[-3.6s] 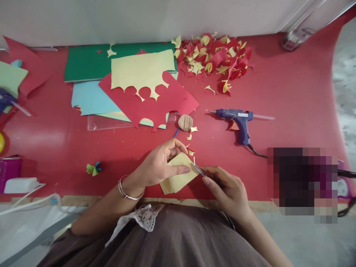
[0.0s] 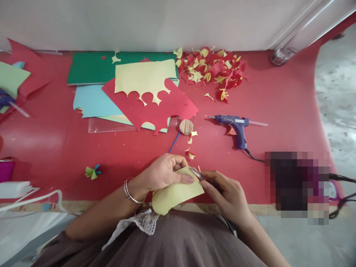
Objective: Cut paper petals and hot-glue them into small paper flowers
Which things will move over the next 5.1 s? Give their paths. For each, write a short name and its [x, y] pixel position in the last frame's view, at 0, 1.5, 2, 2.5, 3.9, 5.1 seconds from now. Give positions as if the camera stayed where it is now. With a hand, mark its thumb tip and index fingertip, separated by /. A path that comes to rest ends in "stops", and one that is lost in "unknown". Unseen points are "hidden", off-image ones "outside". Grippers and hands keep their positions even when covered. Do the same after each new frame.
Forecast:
small yellow paper rectangle: [177, 192] [119, 147] stops
small metal snips: [200, 176] [220, 157] stops
larger cardboard disc: [186, 127] [186, 127] [186, 127] [186, 127] [187, 128] [193, 135]
red paper sheet with cutouts: [151, 107] [151, 107] [151, 107] [151, 107] [151, 107] [154, 95]
yellow paper sheet with scalloped edge: [144, 78] [144, 78] [144, 78] [144, 78] [144, 78] [136, 67]
left hand: [201, 188]/[186, 176] [171, 146]/[173, 147] unknown
right hand: [201, 181]/[198, 178] [215, 170]/[217, 162] [206, 168]/[202, 168] [210, 164]/[207, 164] [221, 159]/[218, 158] [222, 159]/[219, 160]

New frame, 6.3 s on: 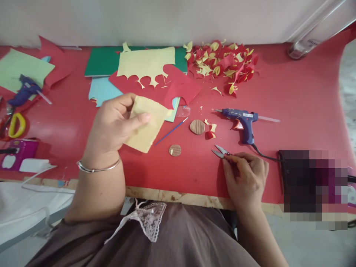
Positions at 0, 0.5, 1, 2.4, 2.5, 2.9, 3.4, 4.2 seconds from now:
small yellow paper rectangle: [145, 125] [180, 147] [186, 155] [190, 165] [190, 165] [189, 166] [190, 169] [190, 174]
small metal snips: [224, 154] [227, 157] [226, 159] [215, 162] stops
left hand: [152, 117]/[143, 114] [193, 138]/[176, 139] [202, 156]/[192, 148] [210, 161]/[201, 163] [210, 162]/[199, 162] [209, 162]/[195, 162] [209, 164]/[192, 164] [210, 162]/[190, 163]
right hand: [226, 161]/[227, 157] [233, 161]/[230, 160] [232, 159]/[229, 161] [218, 165]/[214, 171] stops

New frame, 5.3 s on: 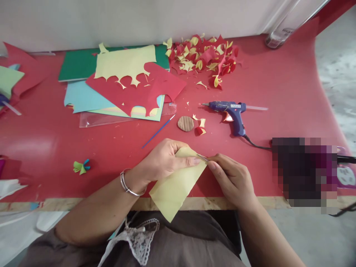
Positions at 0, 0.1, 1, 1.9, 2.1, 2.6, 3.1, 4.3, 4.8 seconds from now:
small yellow paper rectangle: [177, 184] [177, 184] [174, 186] [173, 186] [174, 187] [179, 186] [176, 193] [175, 194] [176, 196]
left hand: [207, 163]/[190, 167] [206, 163]/[188, 166] [208, 164]/[190, 169] [208, 168]/[198, 173] [208, 168]/[194, 171] [200, 158]/[188, 165] [204, 159]/[188, 165] [208, 162]/[190, 168] [207, 161]/[190, 168]

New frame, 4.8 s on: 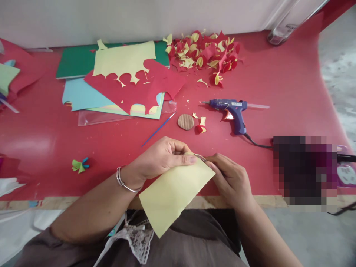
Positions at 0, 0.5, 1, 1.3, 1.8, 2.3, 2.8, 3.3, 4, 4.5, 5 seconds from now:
small yellow paper rectangle: [175, 194] [174, 194] [174, 195] [174, 196] [175, 196] [175, 196] [174, 197] [174, 199] [173, 198] [129, 130] [129, 130]
small metal snips: [202, 159] [201, 159] [201, 159] [201, 160] [200, 160] [202, 161] [201, 161] [200, 163] [199, 164] [203, 162] [197, 167]
left hand: [208, 159]/[190, 167] [204, 167]/[189, 167] [205, 163]/[188, 167] [205, 165]/[188, 168] [206, 162]/[189, 169] [207, 163]/[187, 169] [204, 168]/[187, 170] [202, 173]/[187, 171] [205, 170]/[186, 173] [129, 106]/[121, 85] [202, 148]/[196, 137]
right hand: [206, 162]/[201, 169] [205, 163]/[200, 169] [205, 163]/[201, 170] [205, 163]/[200, 170] [204, 163]/[201, 170] [205, 164]/[201, 171] [204, 165]/[201, 171] [203, 166]/[199, 169] [202, 165]/[201, 171] [206, 164]/[203, 170] [199, 169]/[198, 174]

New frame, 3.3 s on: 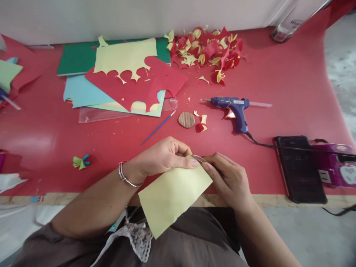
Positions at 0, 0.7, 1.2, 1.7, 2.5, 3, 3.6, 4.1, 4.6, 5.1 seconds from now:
small yellow paper rectangle: [174, 196] [173, 195] [129, 127] stops
small metal snips: [201, 160] [200, 162] [203, 159] [197, 165] [221, 148] [215, 145] stops
thin yellow paper strip: [200, 156] [202, 152] [205, 152] [198, 157] [185, 152] [194, 160] [200, 160] [203, 154] [201, 154] [202, 158]
left hand: [202, 171]/[187, 169] [206, 168]/[186, 171] [130, 103]/[121, 81] [203, 146]/[197, 135] [190, 137]/[184, 126] [197, 146]/[191, 134] [204, 157]/[195, 136] [205, 160]/[196, 137] [206, 159]/[196, 138] [205, 165]/[198, 142]
right hand: [203, 164]/[200, 168] [203, 163]/[201, 169] [207, 162]/[203, 168] [199, 167]/[198, 172] [217, 152]/[220, 148] [203, 163]/[200, 156] [204, 165]/[200, 164] [205, 160]/[207, 164] [214, 155]/[212, 159] [202, 156]/[202, 160]

